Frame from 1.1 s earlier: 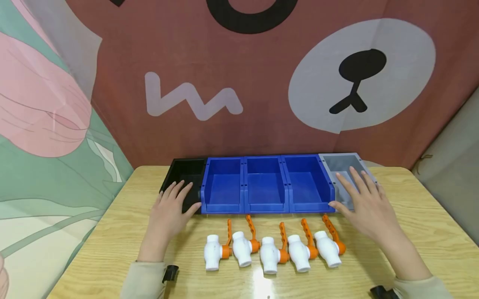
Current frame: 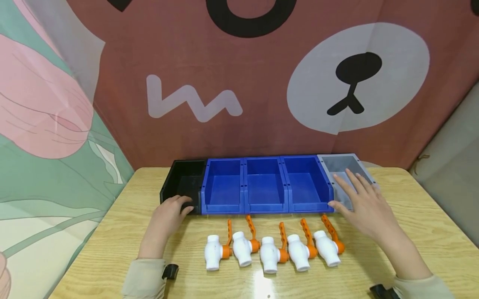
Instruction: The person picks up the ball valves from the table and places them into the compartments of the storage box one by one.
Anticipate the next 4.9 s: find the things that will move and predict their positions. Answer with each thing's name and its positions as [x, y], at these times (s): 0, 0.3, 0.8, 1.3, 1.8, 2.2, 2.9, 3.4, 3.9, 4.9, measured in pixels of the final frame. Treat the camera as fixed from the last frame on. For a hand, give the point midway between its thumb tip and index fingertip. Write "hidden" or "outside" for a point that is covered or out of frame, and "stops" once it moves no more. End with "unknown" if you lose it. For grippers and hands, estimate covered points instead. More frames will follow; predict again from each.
white ball valve with orange handle: [329, 247] [329, 247] [329, 247] [329, 247] [329, 247] [329, 247] [329, 247] [328, 248] [331, 249] [343, 251]
right hand: [334, 188] [330, 190] [333, 194] [328, 209] [325, 223] [322, 235] [319, 250] [320, 252] [322, 256] [335, 258]

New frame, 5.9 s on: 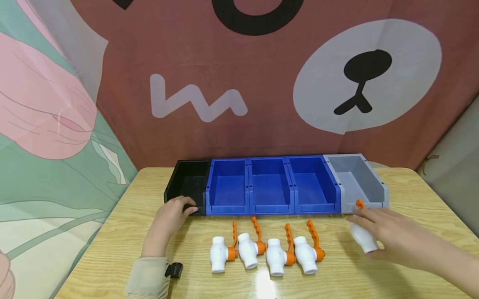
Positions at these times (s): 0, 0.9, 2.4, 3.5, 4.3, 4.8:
white ball valve with orange handle: [365, 234] [367, 211] [357, 186] [348, 183] stops
right hand: [360, 239] [363, 218] [351, 190] [344, 187] stops

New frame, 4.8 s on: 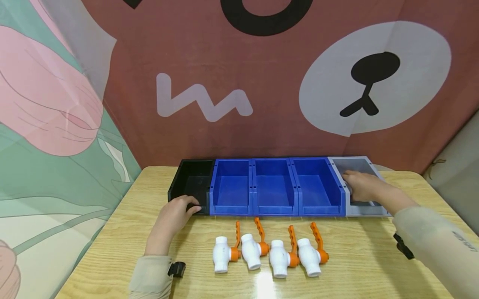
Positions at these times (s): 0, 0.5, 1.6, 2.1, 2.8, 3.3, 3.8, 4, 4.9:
right hand: [349, 187] [349, 188] [354, 193] [352, 199] [343, 213] [334, 225] [326, 235] [324, 239] [312, 256]

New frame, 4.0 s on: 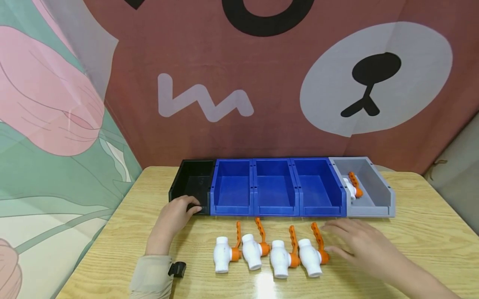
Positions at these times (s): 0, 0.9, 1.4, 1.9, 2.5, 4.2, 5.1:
white ball valve with orange handle: [312, 255] [312, 255] [312, 256] [312, 256] [313, 257] [321, 238] [324, 220]
right hand: [325, 239] [313, 256] [308, 259] [306, 259] [305, 260] [315, 240] [320, 224]

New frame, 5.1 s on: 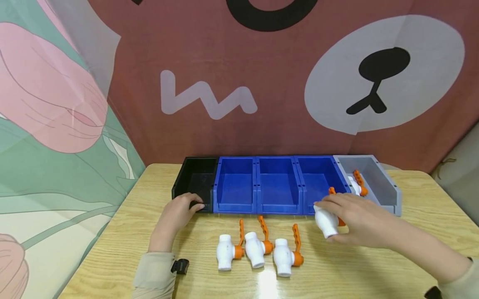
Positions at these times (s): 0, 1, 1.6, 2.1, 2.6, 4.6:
white ball valve with orange handle: [329, 219] [328, 199] [325, 192] [323, 189] [318, 185] [314, 187]
right hand: [324, 224] [324, 205] [321, 197] [318, 193] [314, 188] [310, 190]

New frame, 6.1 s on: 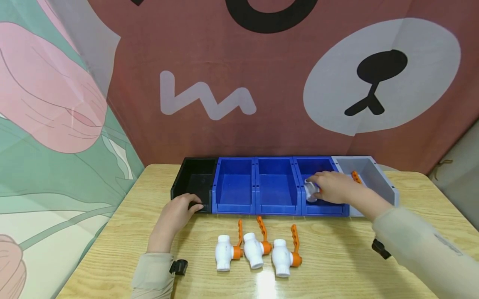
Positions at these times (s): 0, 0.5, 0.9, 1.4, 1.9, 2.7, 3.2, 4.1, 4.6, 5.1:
right hand: [311, 191] [314, 194] [317, 198] [323, 198] [335, 197] [358, 193] [364, 198] [363, 210] stops

